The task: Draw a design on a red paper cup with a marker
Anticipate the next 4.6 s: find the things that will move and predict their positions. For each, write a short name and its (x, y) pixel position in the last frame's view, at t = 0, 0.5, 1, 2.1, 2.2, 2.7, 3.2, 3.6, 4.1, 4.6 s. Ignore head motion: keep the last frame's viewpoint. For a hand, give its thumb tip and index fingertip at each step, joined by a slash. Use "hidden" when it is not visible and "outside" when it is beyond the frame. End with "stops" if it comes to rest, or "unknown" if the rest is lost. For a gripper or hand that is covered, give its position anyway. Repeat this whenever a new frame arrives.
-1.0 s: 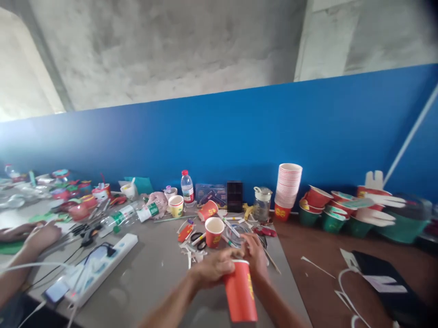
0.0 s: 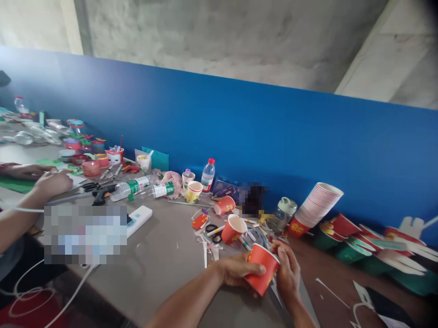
red paper cup with yellow print: (261, 270) (268, 305) (262, 288) (265, 288) (265, 288) (267, 286) (266, 287) (268, 286) (266, 275) (269, 281)
white marker with green tip: (246, 244) (246, 244) (268, 234) (280, 244) (276, 245) (265, 254) (265, 255) (263, 248) (269, 250) (271, 251)
left hand: (268, 272)/(272, 269) (268, 316)/(287, 312) (261, 291)/(276, 291) (263, 293)/(273, 289) (265, 293)/(274, 289) (267, 291)/(276, 286) (267, 293)/(276, 287) (270, 292)/(280, 286) (268, 280)/(275, 271) (270, 280)/(275, 274)
right hand: (280, 249)/(274, 245) (258, 245)/(254, 245) (268, 240)/(265, 241) (279, 239)/(275, 242) (275, 240)/(273, 243) (263, 245)/(262, 248) (261, 247)/(259, 248) (261, 246)/(260, 247) (267, 244)/(266, 246) (274, 238)/(268, 242)

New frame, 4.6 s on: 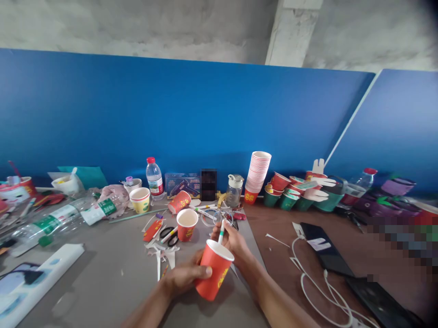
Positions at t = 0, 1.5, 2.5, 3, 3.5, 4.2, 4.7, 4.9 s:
red paper cup with yellow print: (214, 271) (218, 269) (209, 261) (214, 263) (215, 259) (210, 253) (210, 250) (205, 244)
white marker with green tip: (221, 235) (219, 230) (218, 228) (215, 228) (216, 229) (209, 225) (228, 228) (226, 233)
left hand: (211, 271)/(223, 257) (217, 268)/(224, 250) (204, 254)/(216, 253) (212, 258)/(218, 243) (214, 252)/(219, 249) (207, 249)/(214, 244) (208, 248)/(213, 242) (206, 240)/(209, 237)
right hand: (222, 221)/(219, 226) (218, 229)/(216, 231) (216, 230)/(216, 233) (219, 226)/(213, 227) (218, 223)/(216, 226) (215, 225)/(210, 233) (227, 218)/(227, 211) (228, 220)/(224, 217)

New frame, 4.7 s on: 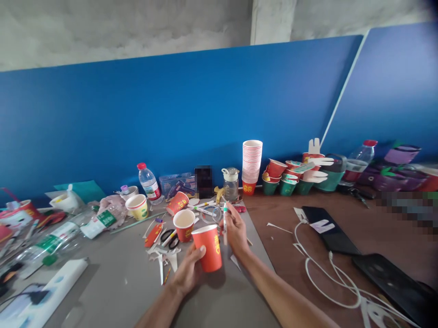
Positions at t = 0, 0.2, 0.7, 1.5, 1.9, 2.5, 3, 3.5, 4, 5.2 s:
red paper cup with yellow print: (208, 249) (204, 243) stops
white marker with green tip: (225, 223) (224, 229) (230, 233) (221, 251) (222, 251) (228, 252) (230, 241) (233, 237) (233, 234) (233, 227)
left hand: (205, 247)/(212, 240) (203, 239)/(207, 235) (199, 231)/(207, 231) (198, 233)/(207, 230) (199, 234)/(207, 230) (198, 235)/(207, 232) (198, 233)/(206, 232) (198, 233)/(205, 233) (196, 231)/(208, 233) (193, 230)/(203, 228)
right hand: (224, 214)/(224, 206) (224, 216)/(220, 213) (222, 228)/(221, 223) (212, 242)/(211, 234) (212, 243)/(209, 237) (217, 241)/(213, 250) (221, 230)/(218, 237) (225, 226)/(220, 232) (226, 224)/(222, 235) (224, 220)/(222, 230)

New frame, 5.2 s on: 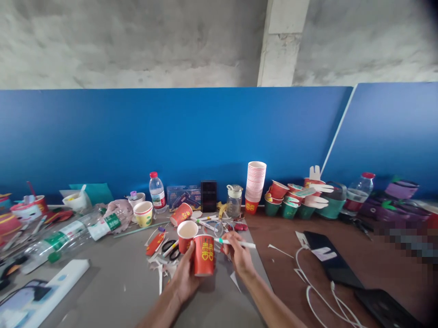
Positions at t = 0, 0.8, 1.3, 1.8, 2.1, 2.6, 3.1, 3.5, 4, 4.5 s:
red paper cup with yellow print: (204, 255) (202, 254) (201, 253) (203, 252) (206, 254) (212, 254) (213, 250) (212, 241) (216, 244) (209, 247)
white marker with green tip: (236, 242) (229, 245) (231, 242) (227, 246) (230, 245) (232, 241) (232, 244) (226, 247) (232, 244) (238, 246)
left hand: (197, 241)/(206, 241) (195, 241)/(205, 242) (196, 241)/(204, 243) (198, 242)/(205, 241) (201, 244)/(205, 240) (206, 250)/(207, 244) (208, 251)/(208, 247) (204, 249)/(208, 242) (210, 254)/(211, 244) (210, 257)/(209, 242)
right hand: (228, 234)/(225, 245) (223, 238)/(222, 248) (222, 239)/(220, 246) (220, 242)/(219, 250) (222, 241)/(220, 248) (225, 239)/(223, 245) (222, 238)/(219, 237) (219, 242)/(220, 229) (221, 243)/(225, 225) (228, 239)/(227, 227)

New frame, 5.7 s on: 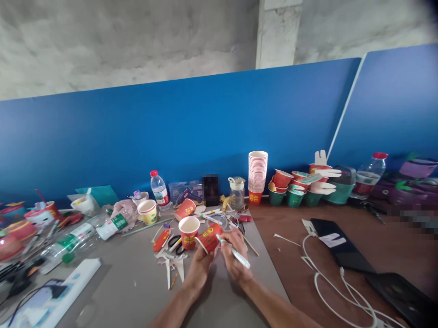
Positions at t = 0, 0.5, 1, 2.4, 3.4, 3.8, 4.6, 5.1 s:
white marker with green tip: (234, 252) (227, 259) (238, 247) (229, 255) (228, 256) (228, 257) (229, 253) (225, 259)

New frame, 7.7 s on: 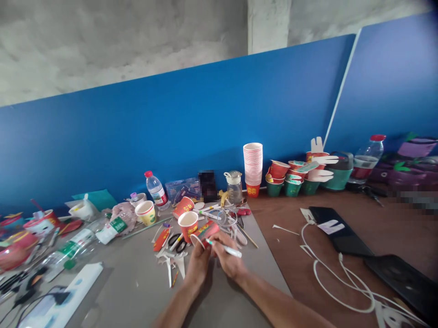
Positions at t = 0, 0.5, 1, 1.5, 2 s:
white marker with green tip: (225, 248) (225, 250) (228, 242) (233, 237) (232, 238)

